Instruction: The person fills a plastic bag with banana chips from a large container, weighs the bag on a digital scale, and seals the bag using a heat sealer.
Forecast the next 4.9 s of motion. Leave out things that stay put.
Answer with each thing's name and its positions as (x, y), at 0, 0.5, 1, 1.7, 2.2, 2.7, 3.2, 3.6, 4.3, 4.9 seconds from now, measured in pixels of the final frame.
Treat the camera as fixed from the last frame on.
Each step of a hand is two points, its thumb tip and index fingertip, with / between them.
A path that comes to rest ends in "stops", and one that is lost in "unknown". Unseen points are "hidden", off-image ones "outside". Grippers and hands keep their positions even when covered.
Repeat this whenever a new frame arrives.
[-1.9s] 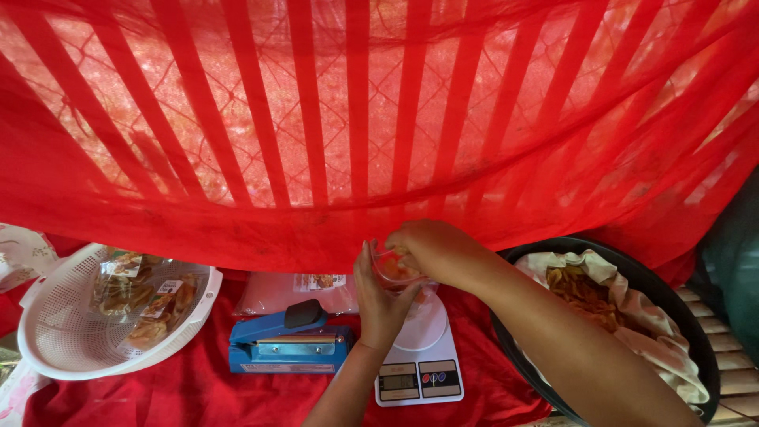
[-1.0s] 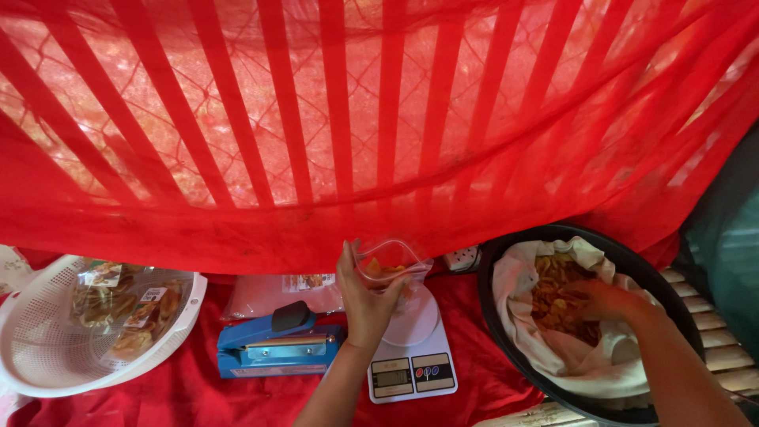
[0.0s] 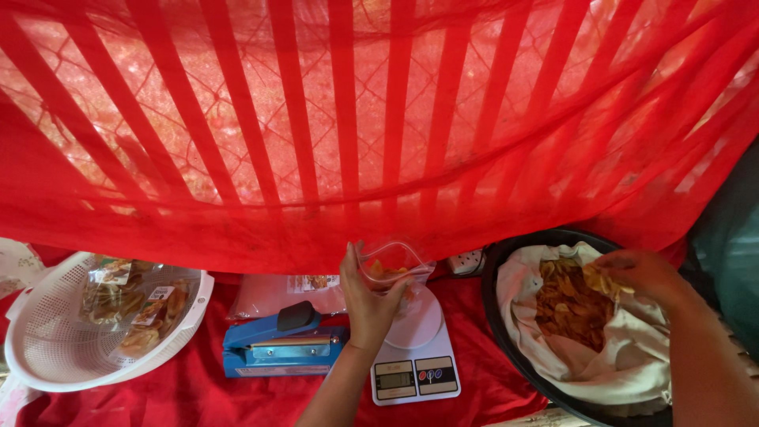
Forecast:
clear labeled banana chip bag: (397, 278) (399, 278) (402, 281) (400, 282) (409, 282) (412, 269) (436, 279) (440, 284) (449, 308) (419, 271)
handful of banana chips: (605, 279) (554, 248) (401, 248) (391, 261) hidden hidden hidden hidden hidden hidden
left hand: (408, 279)/(349, 244) (410, 279)/(351, 243) (413, 282)/(355, 245) (414, 278)/(353, 241) (391, 287)/(337, 261) (365, 297)/(377, 285) (399, 318)/(400, 316) (405, 326)/(410, 295) (407, 334)/(416, 309) (369, 299)/(391, 289)
right hand: (606, 273)/(599, 263) (567, 240)/(562, 233) (402, 241)/(391, 234) (394, 258)/(386, 252) (422, 258)/(416, 251) (448, 252)/(440, 246) (472, 259)/(458, 248) (470, 253)/(454, 239) (511, 283)/(480, 267) (458, 260)/(446, 254)

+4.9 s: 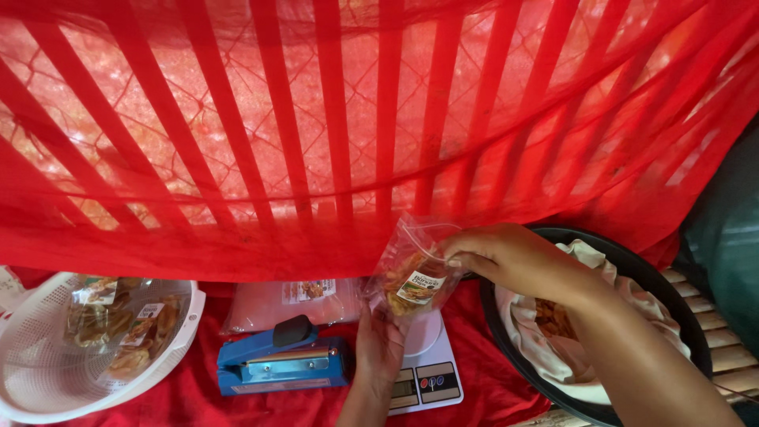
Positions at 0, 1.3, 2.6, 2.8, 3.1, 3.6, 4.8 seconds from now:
clear labeled banana chip bag: (416, 274) (424, 292) stops
pinch of banana chips: hidden hidden (450, 239) (422, 269) hidden hidden hidden
left hand: (366, 303)/(388, 292) (413, 289)/(414, 269) (406, 282)/(410, 272) (405, 284)/(409, 272) (404, 282)/(409, 271) (404, 285)/(402, 275) (412, 293)/(413, 270)
right hand: (456, 263)/(444, 256) (437, 285)/(422, 281) (467, 230)/(466, 221) (425, 256)/(424, 249) (417, 264)/(410, 256) (551, 263)/(555, 263) (571, 325)/(565, 302)

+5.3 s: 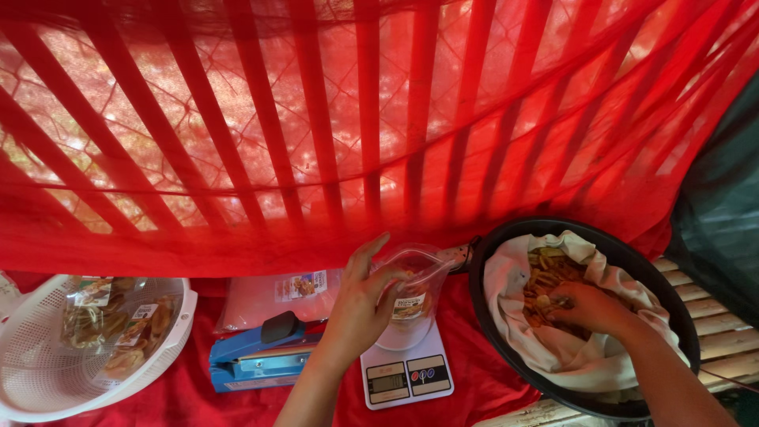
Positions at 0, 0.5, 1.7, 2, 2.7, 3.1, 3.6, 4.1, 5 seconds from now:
handful of banana chips: (553, 304) (564, 287) hidden hidden hidden hidden hidden hidden hidden
handful of banana chips: hidden hidden hidden hidden hidden hidden hidden (565, 299) (552, 231)
right hand: (550, 318)/(548, 300) (565, 290)/(566, 278) (418, 267)/(414, 260) (486, 229)/(483, 218) (549, 300)/(540, 278) (547, 317)/(538, 295) (554, 316)/(552, 295) (566, 314)/(561, 295) (557, 232)/(561, 213)

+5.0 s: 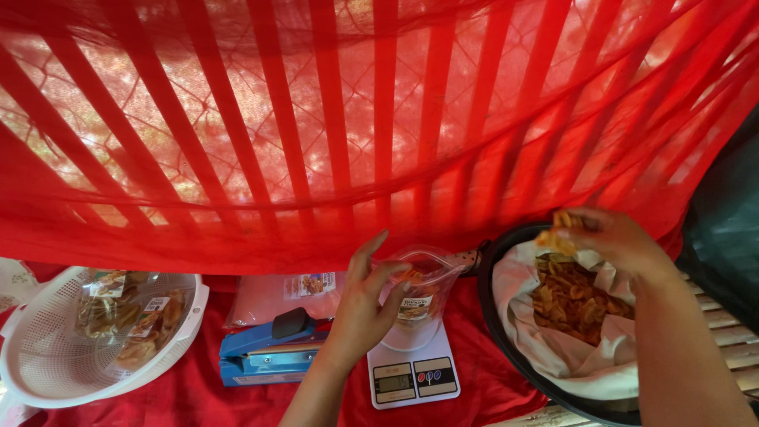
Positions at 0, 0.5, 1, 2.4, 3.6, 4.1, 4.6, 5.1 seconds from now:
handful of banana chips: (559, 235) (419, 237) hidden hidden hidden hidden hidden hidden
pinch of banana chips: hidden hidden hidden hidden (579, 274) (409, 249) (425, 271) (425, 271)
left hand: (407, 286)/(405, 268) (404, 286)/(402, 265) (407, 288)/(406, 267) (402, 288)/(401, 266) (399, 286)/(400, 265) (395, 282)/(384, 242) (393, 282)/(380, 242) (398, 281)/(390, 245)
right hand: (564, 236)/(569, 218) (420, 252)/(413, 233) (423, 263)/(413, 250) (533, 320)/(526, 295) (575, 263)/(571, 252) (420, 252)/(411, 239) (424, 254)/(415, 243) (551, 293)/(554, 285)

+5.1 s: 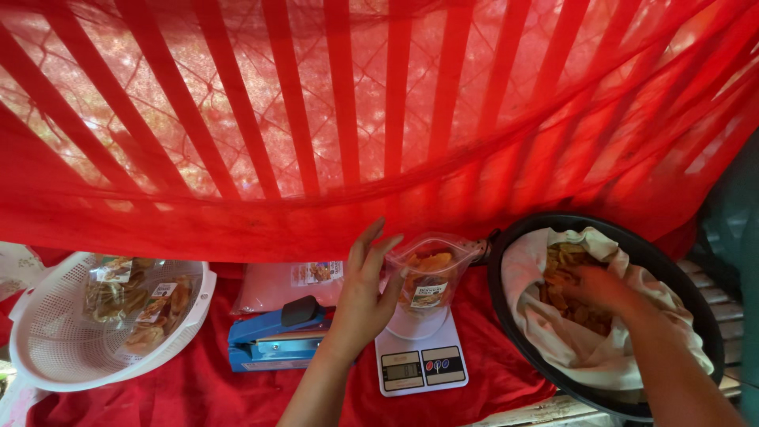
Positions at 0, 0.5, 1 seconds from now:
right hand: (559, 285)/(562, 277) (568, 291)/(567, 273) (533, 270)/(534, 241)

